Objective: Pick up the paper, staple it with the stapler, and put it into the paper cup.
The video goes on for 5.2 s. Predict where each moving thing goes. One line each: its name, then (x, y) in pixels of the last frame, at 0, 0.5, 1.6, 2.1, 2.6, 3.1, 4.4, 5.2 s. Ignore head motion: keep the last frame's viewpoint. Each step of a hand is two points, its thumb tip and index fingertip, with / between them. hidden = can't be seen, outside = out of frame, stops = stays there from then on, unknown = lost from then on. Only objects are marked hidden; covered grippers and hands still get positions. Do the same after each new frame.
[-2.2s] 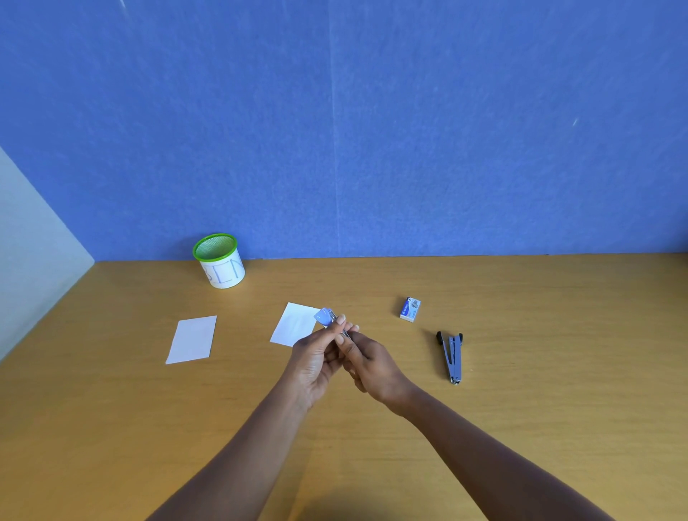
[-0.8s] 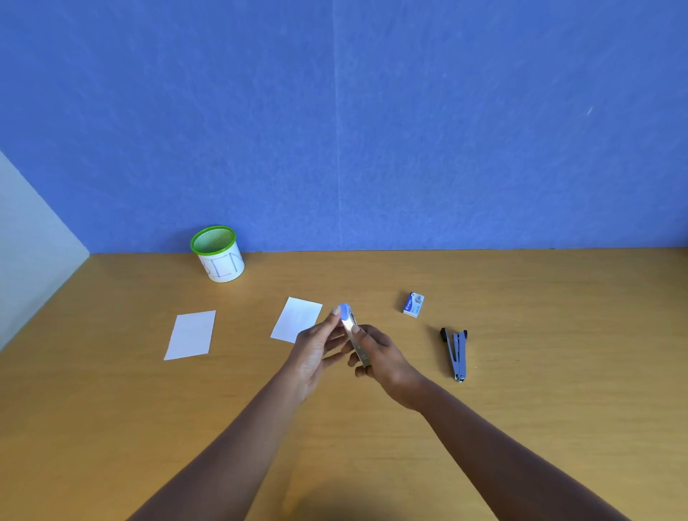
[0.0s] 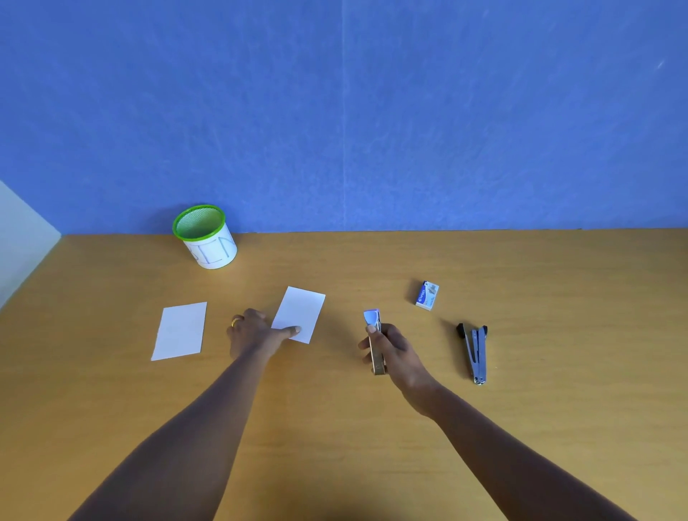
blue-tipped metal stapler: (375, 342) (372, 342) (381, 376) (383, 362) (385, 360) (389, 357) (390, 348) (391, 349)
white paper sheet: (299, 314) (301, 313) (341, 312) (363, 319) (375, 323) (384, 325) (386, 316) (381, 313)
left hand: (297, 328)/(261, 316) (301, 328)/(271, 326) (321, 307)/(320, 309) (341, 306)/(343, 311) (350, 313)/(354, 310) (358, 312)/(362, 308) (399, 315)/(388, 306) (359, 296)/(374, 299)
right hand: (368, 325)/(361, 332) (364, 325)/(358, 332) (373, 347)/(356, 360) (380, 334)/(354, 345) (375, 337)/(364, 352) (379, 326)/(374, 336) (381, 311)/(377, 340) (395, 307)/(364, 325)

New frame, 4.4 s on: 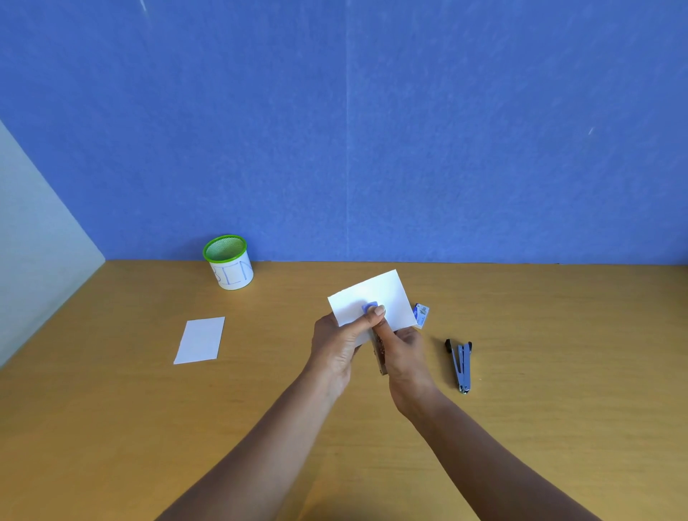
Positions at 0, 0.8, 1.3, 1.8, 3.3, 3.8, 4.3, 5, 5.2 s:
blue-tipped metal stapler: (377, 338) (377, 337) (379, 337) (384, 340) (398, 346) (407, 350) (406, 357) (411, 371) (411, 371)
white paper sheet: (372, 305) (369, 306) (374, 308) (378, 309) (348, 311) (347, 327) (347, 331) (352, 316) (359, 299)
left hand: (384, 311)/(376, 304) (353, 297)/(365, 300) (359, 300)/(370, 304) (375, 296)/(381, 305) (342, 308)/(342, 303) (345, 325)/(340, 319) (343, 331)/(340, 323) (345, 315)/(346, 313) (350, 296)/(353, 290)
right hand: (371, 307)/(367, 332) (381, 304)/(356, 317) (379, 303)/(355, 314) (372, 306)/(364, 313) (403, 310)/(380, 328) (407, 353)/(410, 346) (409, 361)/(415, 357) (379, 291)/(367, 309) (358, 287)/(357, 288)

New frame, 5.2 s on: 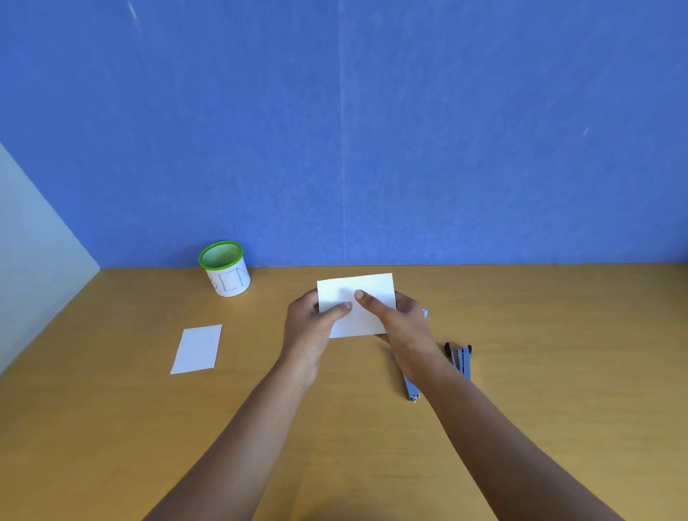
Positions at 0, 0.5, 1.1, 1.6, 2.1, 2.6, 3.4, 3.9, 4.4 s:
white paper sheet: (357, 305) (376, 227) (380, 202) (361, 174) (394, 186) (397, 196) (393, 199) (373, 216) (326, 274)
left hand: (348, 302)/(351, 296) (350, 210)/(367, 209) (347, 183)/(371, 175) (340, 149)/(380, 180) (388, 215)/(400, 182) (361, 203)/(342, 172) (359, 208)/(341, 176) (339, 219)/(320, 190) (290, 273)/(275, 254)
right hand: (356, 293)/(355, 294) (378, 223)/(372, 215) (391, 190)/(405, 172) (352, 200)/(359, 178) (417, 173)/(372, 189) (397, 200)/(399, 197) (398, 198)/(400, 203) (390, 220)/(385, 207) (343, 275)/(337, 249)

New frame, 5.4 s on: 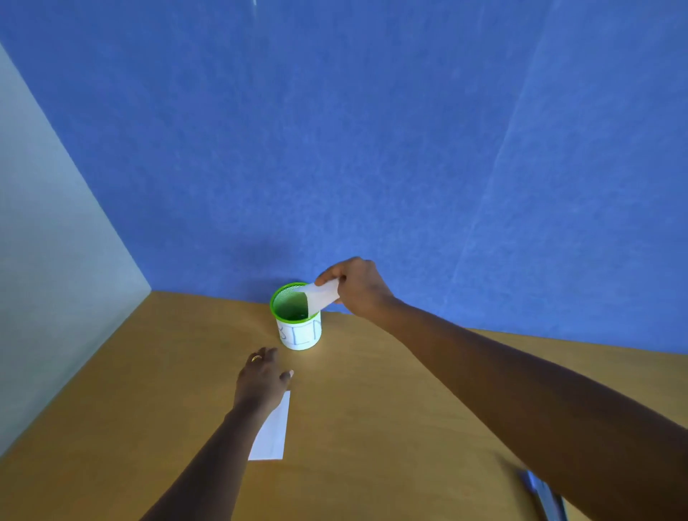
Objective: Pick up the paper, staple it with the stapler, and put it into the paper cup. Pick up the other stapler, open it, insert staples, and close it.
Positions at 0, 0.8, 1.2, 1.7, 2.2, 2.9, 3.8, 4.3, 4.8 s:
white paper sheet: (321, 297) (295, 304) (297, 303) stops
black-tipped metal stapler: (638, 511) (638, 511) (638, 511) (638, 511) (638, 511) (635, 512) (569, 475) (514, 488) (515, 515)
left hand: (289, 365)/(273, 343) (286, 359)/(274, 349) (288, 359)/(276, 349) (317, 382)/(308, 371) (398, 447)/(383, 427) (491, 509)/(466, 474) (505, 489)/(489, 484) (501, 472)/(517, 483) (494, 468)/(529, 512)
right hand: (350, 281)/(318, 283) (305, 292)/(292, 285) (309, 291)/(297, 280) (372, 360)/(368, 335) (487, 447)/(479, 422) (612, 517)/(612, 476) (566, 486)/(582, 447) (515, 502)/(521, 440) (518, 466)/(516, 437)

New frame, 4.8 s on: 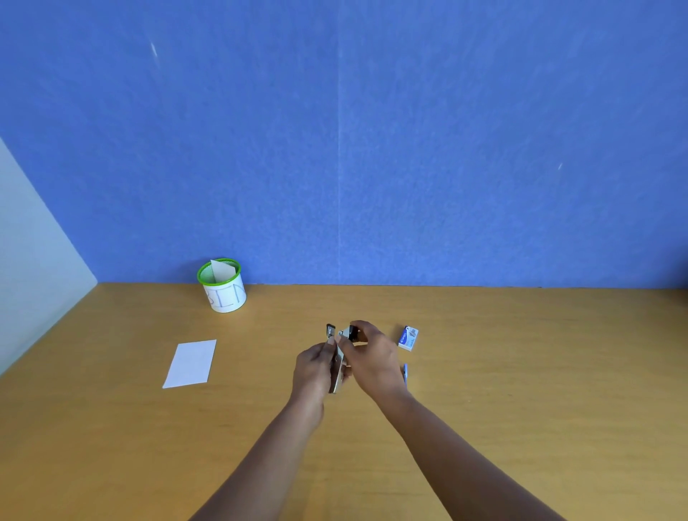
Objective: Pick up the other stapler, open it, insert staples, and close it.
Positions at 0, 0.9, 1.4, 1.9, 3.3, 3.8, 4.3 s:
black-tipped metal stapler: (339, 359) (319, 363) (310, 362) (301, 352) (328, 382) (325, 385) (319, 384)
left hand: (331, 338)/(347, 356) (301, 342)/(315, 359) (292, 337)/(312, 346) (278, 334)/(295, 327) (332, 341)/(348, 338) (326, 341)/(342, 348) (318, 340)/(337, 340)
right hand: (341, 331)/(349, 322) (324, 335)/(329, 331) (317, 335)/(327, 333) (328, 352)/(332, 345) (338, 344)/(332, 323) (333, 350)/(328, 341) (325, 351)/(329, 354)

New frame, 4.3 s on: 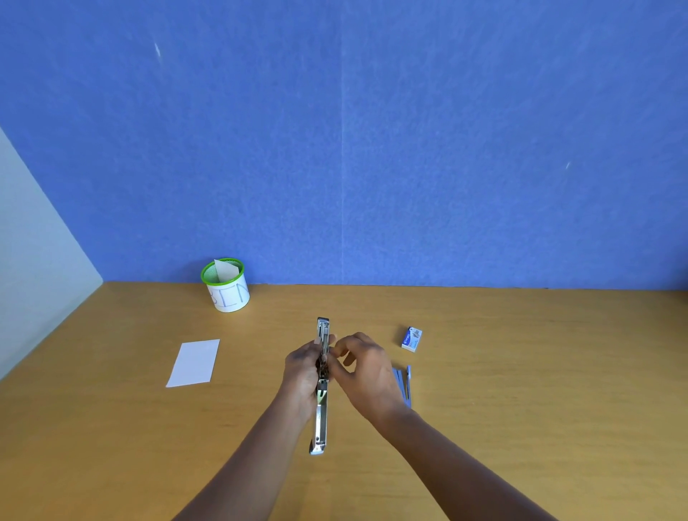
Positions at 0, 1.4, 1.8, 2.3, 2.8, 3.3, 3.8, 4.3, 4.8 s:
black-tipped metal stapler: (321, 386) (347, 351) (364, 349) (319, 370) (317, 382) (326, 385) (325, 388) (320, 379) (322, 371)
strip of staples: hidden hidden hidden (328, 365) (329, 359) (328, 348) hidden hidden hidden
left hand: (321, 341)/(339, 342) (351, 338)/(363, 338) (364, 332)/(369, 330) (322, 323)/(336, 332) (313, 338)/(328, 340) (325, 344)/(336, 346) (322, 336)/(338, 339) (304, 337)/(320, 336) (308, 339)/(325, 339)
right hand: (327, 353)/(331, 356) (335, 382)/(323, 365) (334, 361)/(323, 353) (332, 364)/(329, 357) (321, 362)/(320, 349) (332, 340)/(327, 333) (329, 353)/(322, 328) (329, 384)/(331, 348) (323, 379)/(321, 364)

